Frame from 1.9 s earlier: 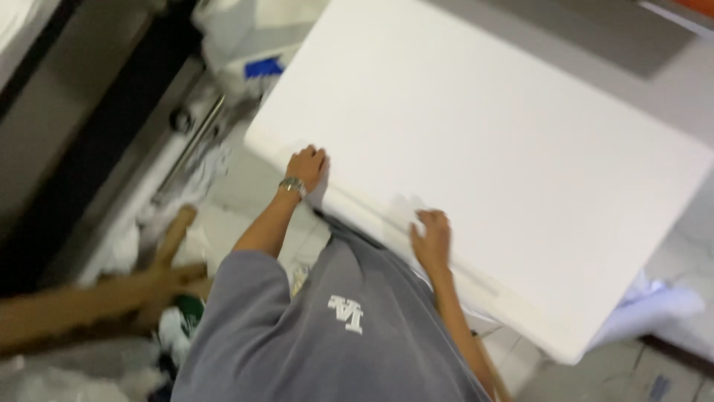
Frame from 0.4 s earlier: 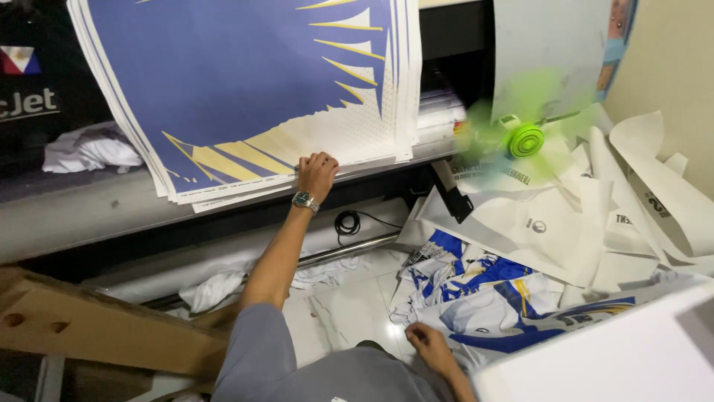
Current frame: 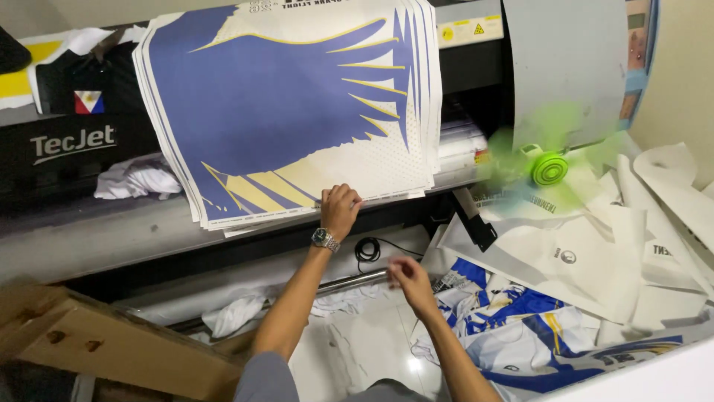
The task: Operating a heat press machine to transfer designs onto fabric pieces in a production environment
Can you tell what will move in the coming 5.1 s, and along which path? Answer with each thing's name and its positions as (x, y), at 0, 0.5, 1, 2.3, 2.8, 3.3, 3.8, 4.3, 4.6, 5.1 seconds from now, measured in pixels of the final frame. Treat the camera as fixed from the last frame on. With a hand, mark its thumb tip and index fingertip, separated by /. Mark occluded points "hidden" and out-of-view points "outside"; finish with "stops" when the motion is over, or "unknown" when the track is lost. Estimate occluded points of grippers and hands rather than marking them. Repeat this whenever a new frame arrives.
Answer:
transfer paper with blue eagle print: (288, 106) (273, 126) (326, 245) outside outside outside outside outside outside outside
left hand: (363, 204)/(358, 203) (346, 246)/(341, 250) (463, 396)/(458, 391) outside outside outside outside outside outside outside
right hand: (390, 267)/(389, 262) (363, 240)/(364, 239) outside outside unknown

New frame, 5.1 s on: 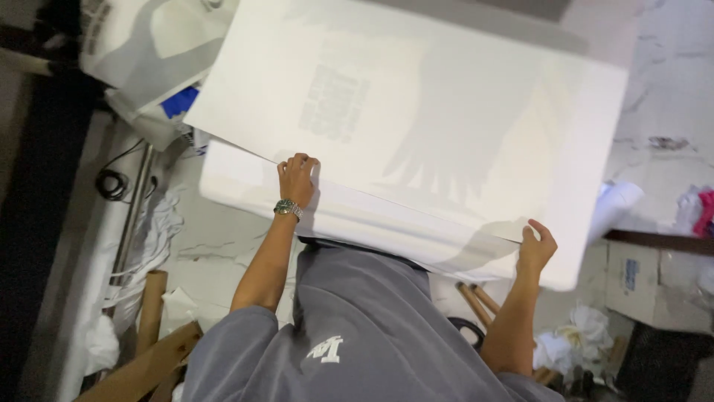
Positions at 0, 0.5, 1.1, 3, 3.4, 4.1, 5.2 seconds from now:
transfer paper with blue eagle print: (396, 106) (385, 90) (374, 81) (404, 104) (391, 90) (396, 58) (396, 58)
white padded sliding press bed: (424, 128) (424, 128) (424, 128) (424, 128) (424, 128) (426, 86) (461, 46)
left hand: (308, 177)/(315, 165) (234, 113)/(209, 99) (211, 99)/(202, 89) outside (229, 109)/(208, 97) (258, 72)/(240, 51) unknown
right hand: (524, 227)/(530, 221) (504, 217)/(513, 209) (488, 211)/(503, 199) (486, 221)/(501, 208) (492, 210)/(509, 200) (472, 221)/(479, 226) (446, 88)/(458, 92)

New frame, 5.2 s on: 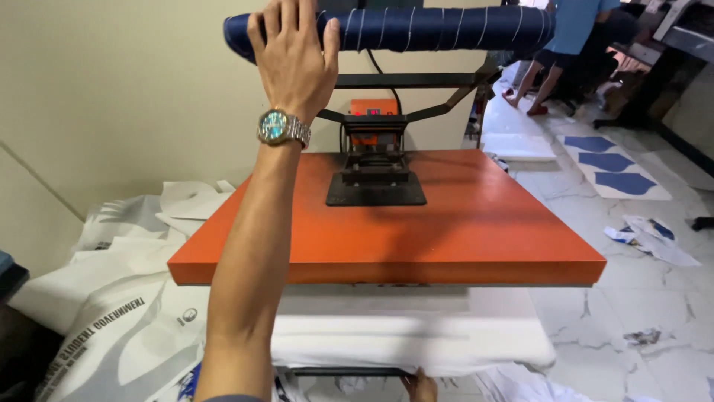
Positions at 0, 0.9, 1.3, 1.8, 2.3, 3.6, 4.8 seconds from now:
orange heat press lid with lever handle: (385, 212) (375, 226) (373, 224) (371, 226) (374, 233) (359, 244) (367, 245)
white padded sliding press bed: (396, 329) (362, 326) stops
left hand: (335, 23)/outside (356, 346)/(340, 330) (360, 355)/(344, 332) (359, 364)/(344, 342) (358, 351)/(343, 342) outside outside
right hand: (396, 371)/(409, 372) (402, 372)/(402, 340) (424, 375)/(423, 343) (413, 372)/(418, 344) (411, 370)/(417, 350) (407, 364)/(415, 345) (406, 362)/(408, 340)

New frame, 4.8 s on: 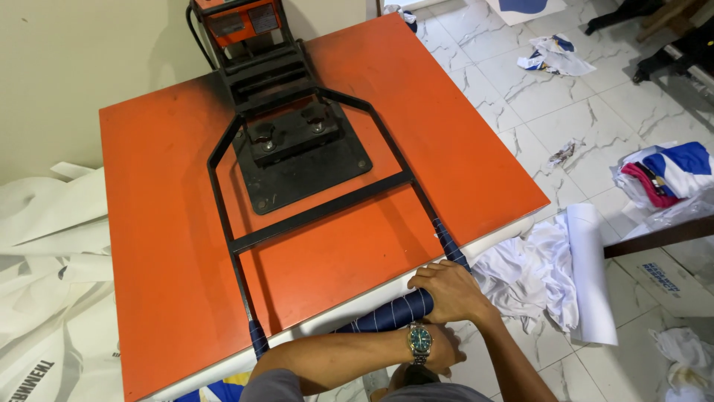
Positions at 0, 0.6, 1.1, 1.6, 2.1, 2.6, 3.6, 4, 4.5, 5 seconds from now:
left hand: (450, 378)/(460, 358) (451, 374)/(462, 356) (451, 375)/(463, 356) (450, 375)/(462, 357) (450, 376)/(463, 357) (451, 376)/(463, 357) (451, 375)/(463, 357) (458, 363)/(464, 359) (453, 376)/(462, 361) (453, 373)/(462, 359)

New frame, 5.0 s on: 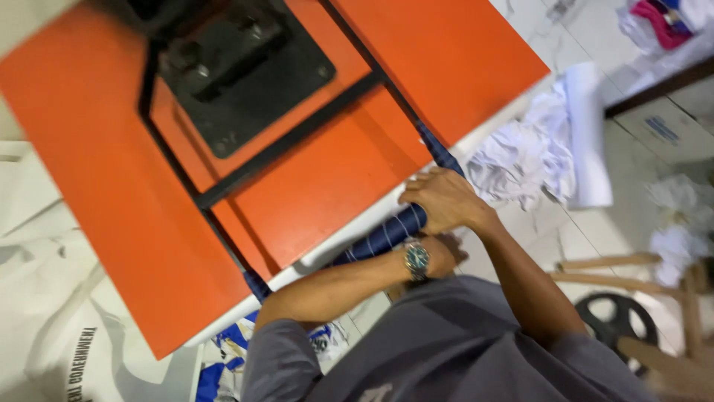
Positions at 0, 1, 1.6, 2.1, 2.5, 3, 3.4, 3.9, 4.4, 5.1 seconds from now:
orange heat press lid with lever handle: (268, 112) (272, 94) (269, 99) (265, 99) (259, 101) (245, 113) (249, 112) (258, 109) stops
left hand: (455, 270)/(462, 255) (460, 269)/(470, 251) (462, 254)/(474, 243) (464, 270)/(479, 249) (465, 272)/(480, 249) (459, 272)/(471, 252) stops

